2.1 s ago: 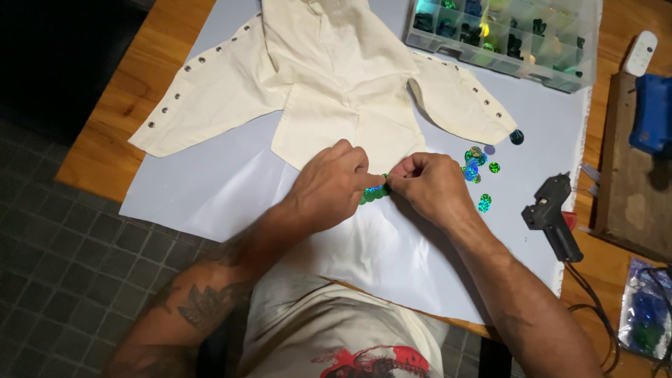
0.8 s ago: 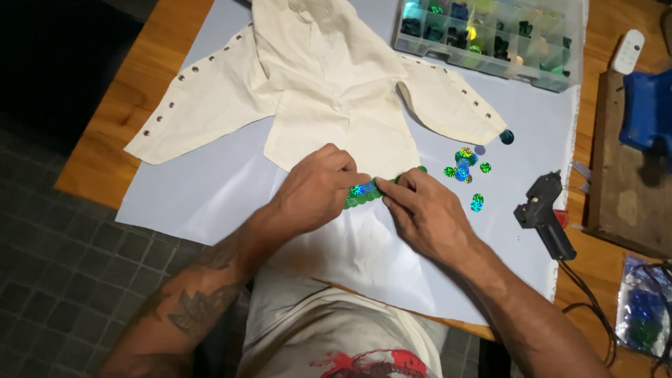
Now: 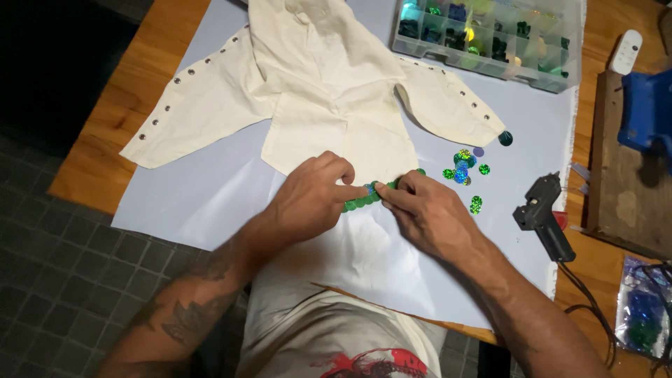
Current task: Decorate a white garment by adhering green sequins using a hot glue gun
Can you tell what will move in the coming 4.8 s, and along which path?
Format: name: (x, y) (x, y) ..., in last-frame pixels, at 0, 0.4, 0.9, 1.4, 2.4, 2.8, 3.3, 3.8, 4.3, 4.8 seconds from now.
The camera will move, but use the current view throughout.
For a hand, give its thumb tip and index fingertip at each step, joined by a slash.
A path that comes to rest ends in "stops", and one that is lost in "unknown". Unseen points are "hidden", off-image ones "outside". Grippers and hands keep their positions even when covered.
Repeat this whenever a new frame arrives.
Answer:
left hand: (340, 187)/(360, 196) (346, 189)/(370, 191) (351, 191)/(371, 194) (339, 200)/(362, 197) (306, 211)/(332, 183) (302, 206)/(331, 185) (310, 219)/(333, 194) (292, 207)/(312, 179) (331, 209)/(353, 195) (351, 201)/(353, 183)
right hand: (387, 203)/(378, 195) (393, 201)/(382, 189) (388, 207)/(376, 191) (383, 206)/(374, 190) (411, 185)/(415, 178) (401, 191)/(398, 193) (384, 206)/(365, 196) (394, 195)/(401, 192) (391, 199)/(372, 192) (408, 181)/(413, 181)

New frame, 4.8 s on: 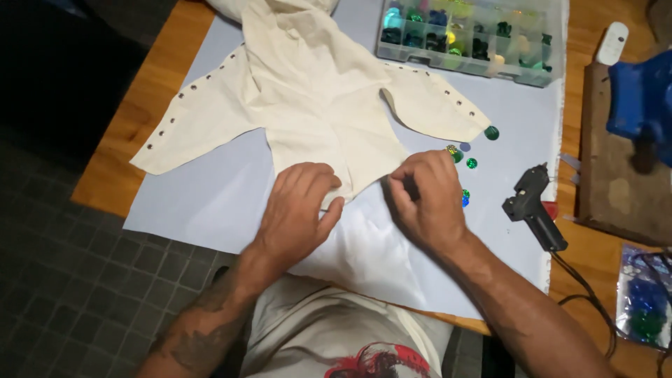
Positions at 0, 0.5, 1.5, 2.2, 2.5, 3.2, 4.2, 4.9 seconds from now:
black hot glue gun: (530, 203) (530, 203) (530, 203) (527, 206) (512, 202) (515, 202) (513, 201) (510, 198)
long translucent glue stick: hidden hidden hidden hidden hidden hidden (456, 310) (411, 291)
left hand: (339, 200)/(339, 182) (337, 221)/(339, 171) (363, 246)/(357, 231) (511, 260)/(560, 249) (533, 251)/(551, 239) (526, 283)/(532, 242) (461, 333)/(463, 327) (466, 253)/(449, 254)
right hand: (392, 178)/(396, 178) (391, 183)/(387, 172) (543, 247)/(578, 226) (604, 363)/(608, 346) (586, 233)/(585, 226) (606, 269)/(600, 265) (467, 253)/(478, 210) (492, 220)/(533, 188)

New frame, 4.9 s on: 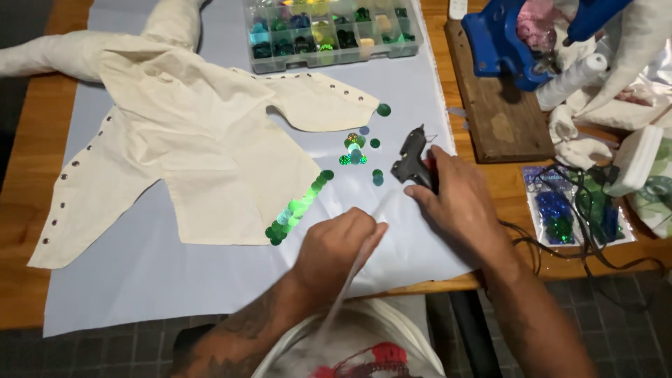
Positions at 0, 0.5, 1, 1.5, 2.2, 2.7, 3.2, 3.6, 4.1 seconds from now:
black hot glue gun: (414, 163) (395, 161) (382, 164) (367, 177) (354, 192) (337, 199) (330, 202) (359, 191) (355, 189)
long translucent glue stick: (348, 281) (314, 271) (326, 281) (327, 297) (340, 311) (358, 309) (366, 300) (366, 293) (365, 285)
left hand: (384, 228)/(370, 234) (358, 212)/(344, 217) (359, 218)/(358, 215) (349, 241)/(349, 236) (347, 254)/(356, 239) (339, 233)/(351, 233) (327, 218)/(340, 220) (334, 219)/(340, 217) (331, 214)/(335, 211)
right hand: (406, 188)/(430, 146) (386, 189)/(396, 168) (372, 194)/(379, 173) (364, 209)/(365, 181) (353, 217)/(355, 202) (345, 223)/(355, 235) (329, 212)/(337, 222) (360, 182)/(365, 188) (360, 181)/(364, 187)

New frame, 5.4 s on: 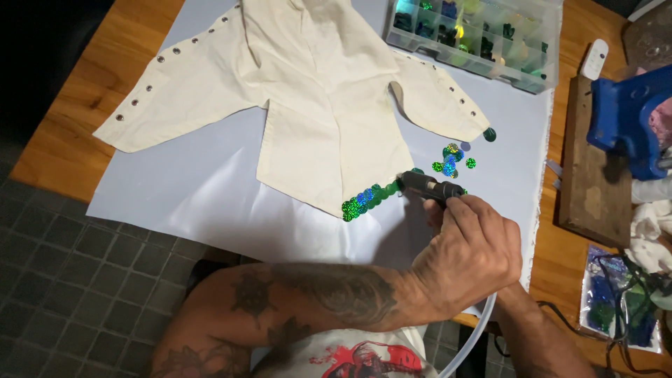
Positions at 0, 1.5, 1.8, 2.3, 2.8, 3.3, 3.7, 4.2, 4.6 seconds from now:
black hot glue gun: (429, 187) (443, 176) (437, 180) (443, 176) (435, 184) (423, 189) (422, 190) (423, 182) (505, 187)
long translucent glue stick: (491, 297) (503, 287) (501, 288) (498, 284) (497, 294) (488, 299) (494, 298) (494, 291) (559, 319)
left hand: (477, 214)/(477, 213) (486, 201)/(490, 198) (456, 195)/(479, 203) (490, 209)/(484, 203) (469, 212)/(471, 208) (455, 211)/(461, 214) (449, 215)/(461, 211) (469, 196)/(471, 201) (548, 252)/(544, 240)
right hand: (435, 186)/(433, 190) (440, 187)/(437, 187) (439, 187)/(436, 185) (446, 183)/(443, 180) (447, 180)/(444, 176) (452, 178)/(449, 173) (454, 178)/(452, 173) (486, 176)/(486, 164) (524, 195)/(527, 181)

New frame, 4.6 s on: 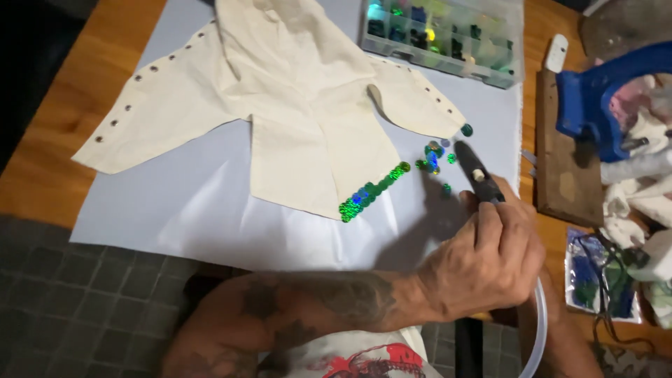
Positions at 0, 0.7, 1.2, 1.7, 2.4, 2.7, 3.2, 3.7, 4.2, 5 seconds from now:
black hot glue gun: (479, 176) (501, 178) (514, 161) stops
long translucent glue stick: (540, 296) (513, 299) (539, 307) (514, 229) (514, 229) (514, 229) (514, 229) (514, 229) (514, 229) hidden
blue-green holographic sequin: (447, 192) (447, 192) (447, 192) (446, 200) (393, 152) (404, 163) (405, 156) (394, 171) (378, 183) (375, 187)
left hand: (523, 233)/(518, 223) (500, 234)/(497, 242) (514, 267)/(515, 254) (412, 213)/(404, 213) (395, 152)/(390, 141) (404, 167)/(399, 157) (401, 158)/(397, 151) (389, 174)/(388, 164) (368, 162)/(372, 159) (362, 169)/(360, 164)
right hand: (498, 182)/(500, 169) (508, 207)/(521, 173) (491, 184)/(492, 175) (446, 206)/(450, 200) (391, 151)/(393, 151) (402, 165)/(403, 159) (409, 156)/(409, 154) (399, 171)/(400, 171) (389, 184)/(389, 193) (401, 181)/(397, 174)

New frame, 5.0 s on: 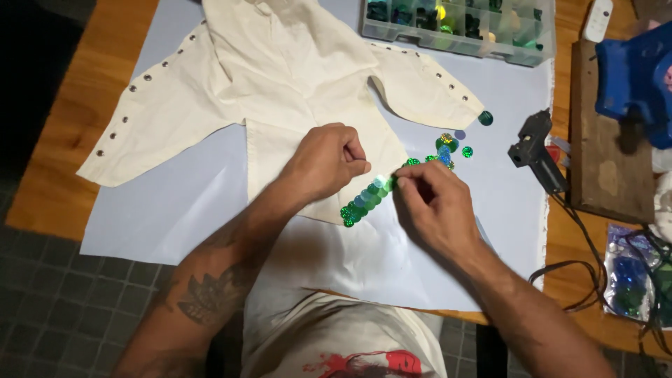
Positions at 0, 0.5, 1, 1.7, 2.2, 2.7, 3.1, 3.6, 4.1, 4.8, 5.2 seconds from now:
blue-green holographic sequin: hidden hidden hidden (369, 154) (384, 154) (396, 165) (398, 162) (391, 178) (389, 179) (393, 175) (393, 175)
left hand: (361, 167)/(358, 162) (360, 169)/(357, 162) (363, 172)/(364, 163) (372, 160)/(366, 155) (378, 155)/(380, 153) (388, 172)/(396, 174) (390, 164)/(394, 161) (369, 165)/(373, 163) (362, 165)/(376, 169) (362, 179)/(374, 185) (369, 169)/(383, 171)
right hand: (402, 180)/(397, 172) (400, 195)/(378, 183) (400, 195)/(376, 186) (398, 196)/(374, 188) (405, 178)/(400, 168) (401, 160)/(401, 159) (402, 160)/(402, 160) (400, 175)/(402, 181) (397, 177)/(399, 182) (476, 136)/(474, 137) (445, 170)/(455, 151)

